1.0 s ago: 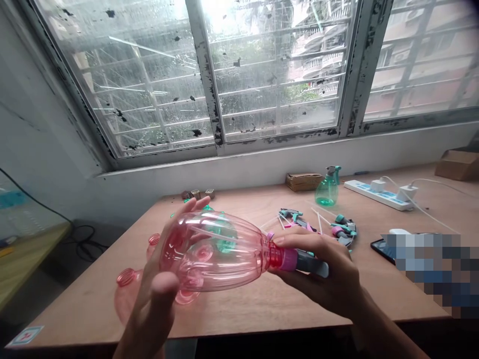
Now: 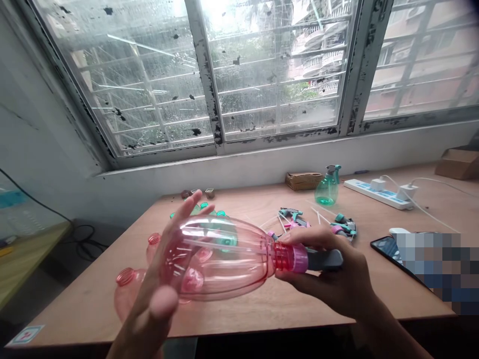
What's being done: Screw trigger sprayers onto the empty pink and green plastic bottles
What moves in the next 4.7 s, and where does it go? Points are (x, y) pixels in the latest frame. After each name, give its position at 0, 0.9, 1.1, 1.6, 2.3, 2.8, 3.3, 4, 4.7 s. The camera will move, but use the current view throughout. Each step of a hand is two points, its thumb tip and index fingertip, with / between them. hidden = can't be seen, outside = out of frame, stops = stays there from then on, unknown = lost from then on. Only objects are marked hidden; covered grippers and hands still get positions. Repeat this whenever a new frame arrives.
pink plastic bottle: (219, 258) (217, 246) (214, 247) (203, 291) (221, 243) (225, 235) (227, 242) (219, 242) (210, 266)
pink and grey trigger sprayer: (316, 260) (301, 262) (293, 268) (294, 259) (301, 256) (306, 247) (311, 241) (302, 259) (315, 285)
right hand: (276, 279)/(284, 250) (269, 273)/(273, 250) (266, 272)/(264, 257) (275, 286)/(266, 261) (269, 268)/(275, 244) (272, 259)/(281, 239) (278, 261)/(282, 236) (265, 275)/(274, 249) (272, 299)/(276, 266)

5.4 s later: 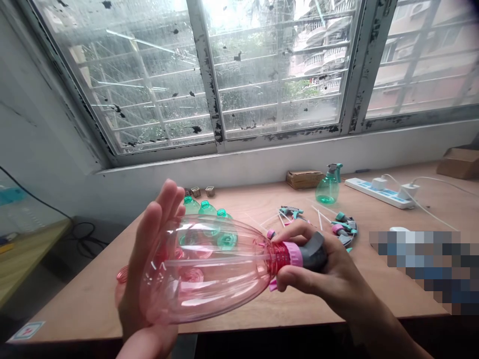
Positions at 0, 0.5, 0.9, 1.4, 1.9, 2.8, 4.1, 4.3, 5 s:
pink plastic bottle: (208, 269) (208, 264) (213, 262) (212, 251) (215, 256) (217, 244) (205, 276) (201, 278) (210, 265)
pink and grey trigger sprayer: (307, 255) (309, 285) (292, 244) (296, 257) (292, 245) (295, 255) (292, 254) (288, 252) (295, 247)
right hand: (273, 279)/(275, 250) (272, 294)/(273, 266) (270, 259)/(267, 247) (267, 267)/(270, 247) (269, 266)/(267, 251) (265, 266)/(268, 247) (269, 275)/(264, 253) (267, 270)/(264, 251) (267, 268)/(268, 246)

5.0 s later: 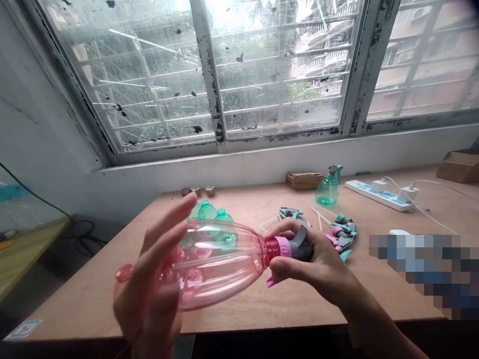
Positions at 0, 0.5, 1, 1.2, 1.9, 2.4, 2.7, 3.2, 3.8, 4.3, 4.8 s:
pink plastic bottle: (211, 263) (220, 255) (226, 246) (226, 254) (235, 232) (238, 227) (233, 241) (244, 244) (244, 242) (244, 226) (243, 218)
pink and grey trigger sprayer: (296, 247) (312, 254) (310, 244) (305, 241) (320, 240) (315, 231) (320, 237) (327, 233) stops
left hand: (173, 263)/(187, 222) (155, 305)/(168, 193) unknown
right hand: (268, 268)/(269, 246) (272, 275)/(283, 247) (276, 264)/(281, 240) (281, 255)/(278, 239) (282, 255)/(289, 232) (296, 233)/(289, 222) (293, 257)/(290, 232) (293, 246)/(294, 226) (296, 241)/(292, 224) (288, 238)/(293, 223) (288, 238)/(292, 222)

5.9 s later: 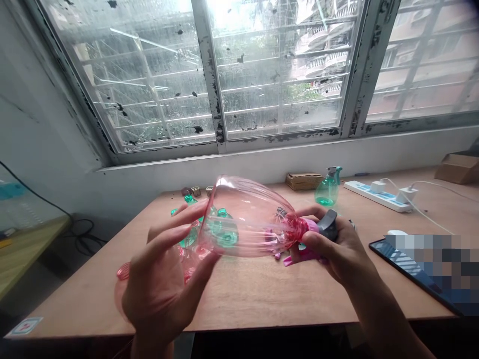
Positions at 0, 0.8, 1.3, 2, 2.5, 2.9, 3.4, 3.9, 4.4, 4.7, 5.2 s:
pink plastic bottle: (249, 217) (249, 212) (243, 217) (235, 229) (239, 238) (230, 240) (224, 272) (229, 270) (229, 273) (229, 263) (236, 256)
pink and grey trigger sprayer: (322, 229) (326, 230) (314, 238) (309, 242) (317, 249) (296, 259) (304, 245) (321, 283) (312, 255) (311, 262) (320, 256)
left hand: (221, 252)/(187, 231) (213, 243)/(210, 206) (217, 232)/(209, 205) (229, 250)/(208, 196) (234, 288)/(204, 194) (195, 218)/(213, 203) (140, 302)/(181, 229) (164, 255)/(207, 221) unknown
right hand: (298, 234)/(292, 222) (290, 234)/(297, 222) (279, 245)/(288, 227) (275, 254)/(282, 233) (279, 265)/(287, 236) (265, 273)/(271, 248) (284, 244)/(274, 246) (288, 301)/(282, 256) (293, 251)/(277, 250) (291, 259)/(276, 248) (300, 241)/(286, 244)

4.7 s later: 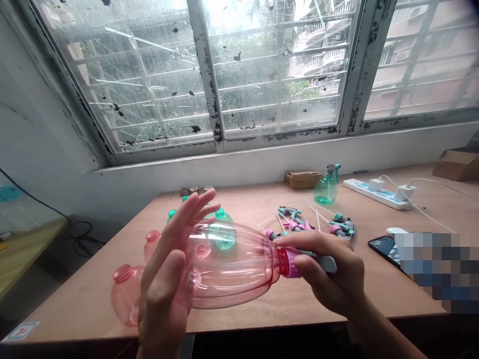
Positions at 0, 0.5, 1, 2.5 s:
pink plastic bottle: (227, 265) (233, 258) (235, 250) (221, 260)
pink and grey trigger sprayer: (311, 263) (319, 257) (306, 256) (298, 228)
left hand: (182, 239)/(199, 199) (205, 263)/(205, 206) (200, 214)/(227, 210) (163, 256)/(187, 243)
right hand: (290, 260)/(274, 249) (299, 241)/(285, 244) (291, 246)/(279, 248) (302, 236)/(287, 230)

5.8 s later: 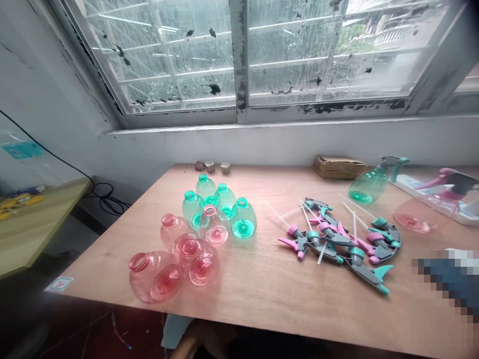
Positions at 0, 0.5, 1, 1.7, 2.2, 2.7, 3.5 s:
pink plastic bottle: (199, 261) (199, 261) (199, 261) (218, 259) (247, 271) (250, 276) (280, 278)
pink and grey trigger sprayer: (337, 235) (337, 235) (337, 235) (342, 229) (395, 284) (396, 285) (340, 299)

